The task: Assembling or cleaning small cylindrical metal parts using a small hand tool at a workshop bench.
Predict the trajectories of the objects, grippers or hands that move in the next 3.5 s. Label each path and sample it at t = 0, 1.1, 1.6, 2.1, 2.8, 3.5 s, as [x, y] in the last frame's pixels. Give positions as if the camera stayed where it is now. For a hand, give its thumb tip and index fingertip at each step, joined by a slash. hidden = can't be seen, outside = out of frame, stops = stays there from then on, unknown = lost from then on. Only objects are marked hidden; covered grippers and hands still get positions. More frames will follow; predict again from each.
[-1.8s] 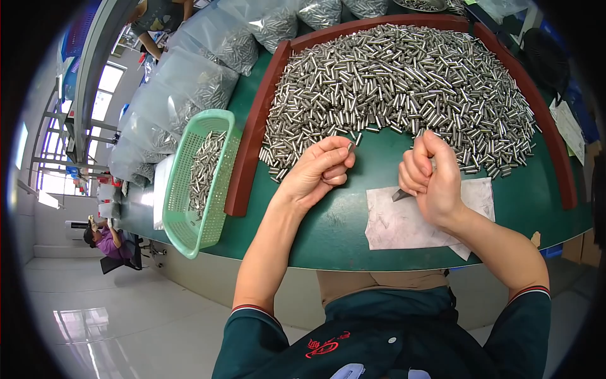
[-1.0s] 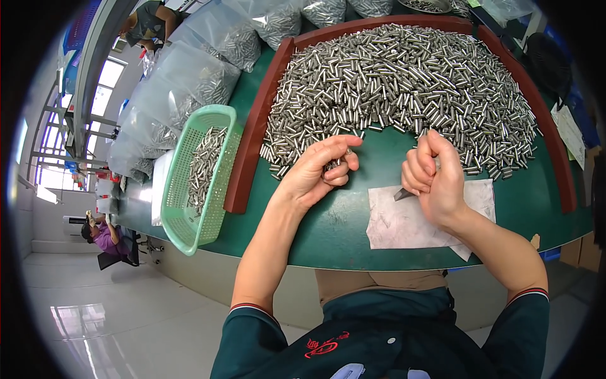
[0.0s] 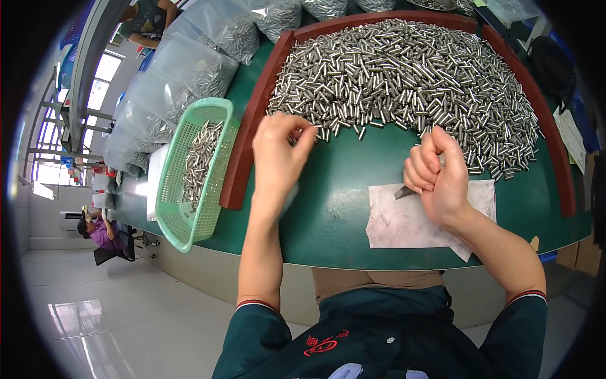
small steel pin: hidden [361, 155] [392, 195] stops
left hand: [303, 131]/[297, 131] [354, 157]/[355, 156] [382, 198]/[383, 193] stops

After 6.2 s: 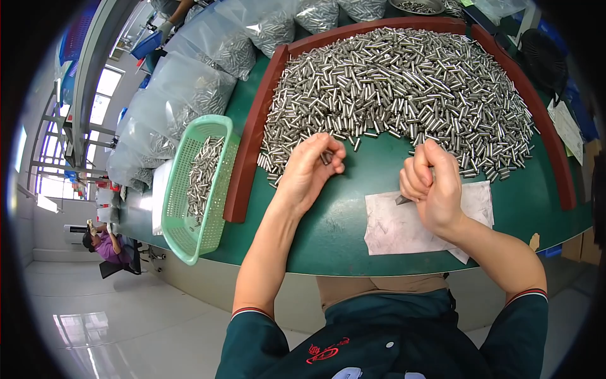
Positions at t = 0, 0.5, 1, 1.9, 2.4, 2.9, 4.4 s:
small steel pin: hidden hidden hidden hidden [348, 144] [350, 149] [388, 207]
left hand: [331, 139]/[338, 145] [354, 154]/[356, 148] [358, 156]/[357, 156] [342, 141]/[336, 148] [344, 149]/[345, 150] [344, 149]/[351, 147] [379, 210]/[373, 209]

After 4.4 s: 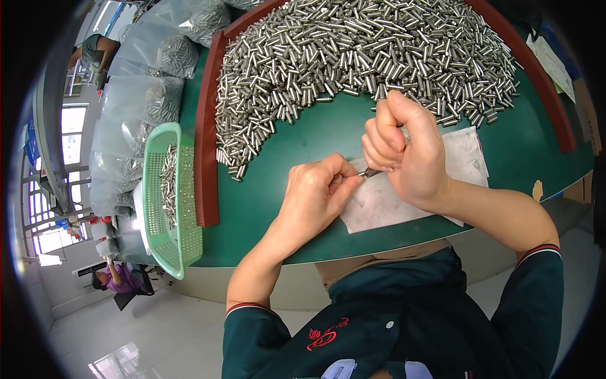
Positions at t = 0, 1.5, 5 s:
small steel pin: [362, 174] [321, 137] hidden
left hand: [352, 180]/[344, 180] [314, 133]/[323, 132] [300, 126]/[308, 122]

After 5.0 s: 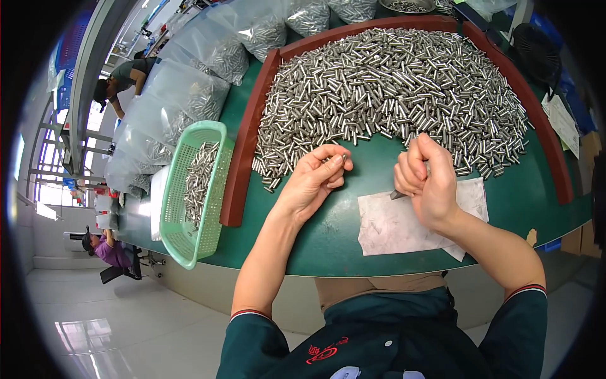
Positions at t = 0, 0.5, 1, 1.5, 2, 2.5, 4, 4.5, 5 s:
small steel pin: [344, 157] [294, 160] hidden hidden hidden hidden hidden hidden hidden
small steel pin: hidden [326, 149] [333, 158] [345, 159] [339, 159] hidden hidden hidden hidden
handful of small steel pins: hidden hidden hidden hidden [330, 173] [304, 158] [310, 152] [307, 161] [308, 159]
left hand: [338, 156]/[345, 155] [313, 147]/[313, 151] [328, 160]/[323, 157] [337, 157]/[342, 162] [336, 153]/[346, 157] [318, 153]/[312, 151] [324, 141]/[318, 139] [323, 149]/[325, 154] [341, 155]/[330, 155]

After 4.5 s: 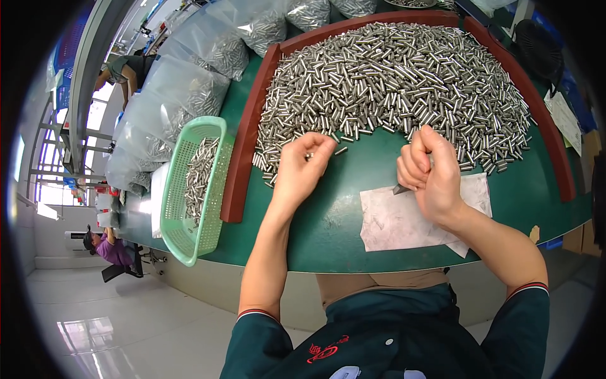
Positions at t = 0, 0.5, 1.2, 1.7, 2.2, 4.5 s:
small steel pin: [341, 151] [350, 149] [358, 149] [363, 154] [339, 142] [383, 197]
left hand: [324, 143]/[327, 148] [343, 150]/[332, 149] [335, 149]/[335, 148] [352, 156]/[357, 147] [332, 144]/[339, 141] [375, 203]/[367, 201]

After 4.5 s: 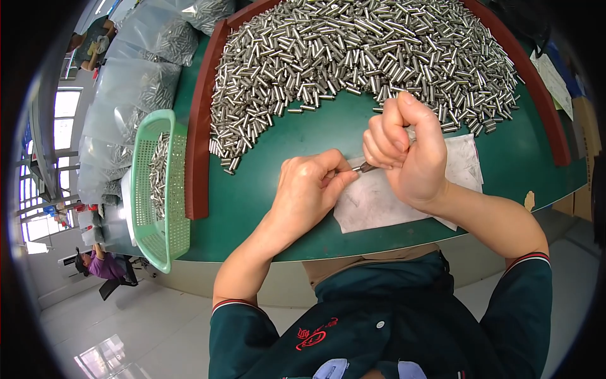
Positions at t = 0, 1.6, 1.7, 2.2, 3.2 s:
small steel pin: [356, 170] [309, 129] hidden hidden hidden
handful of small steel pins: hidden [297, 149] [273, 147] hidden hidden
left hand: [348, 176]/[338, 176] [300, 123]/[317, 124] [267, 116]/[283, 118] [177, 120]/[167, 114] [290, 128]/[287, 118]

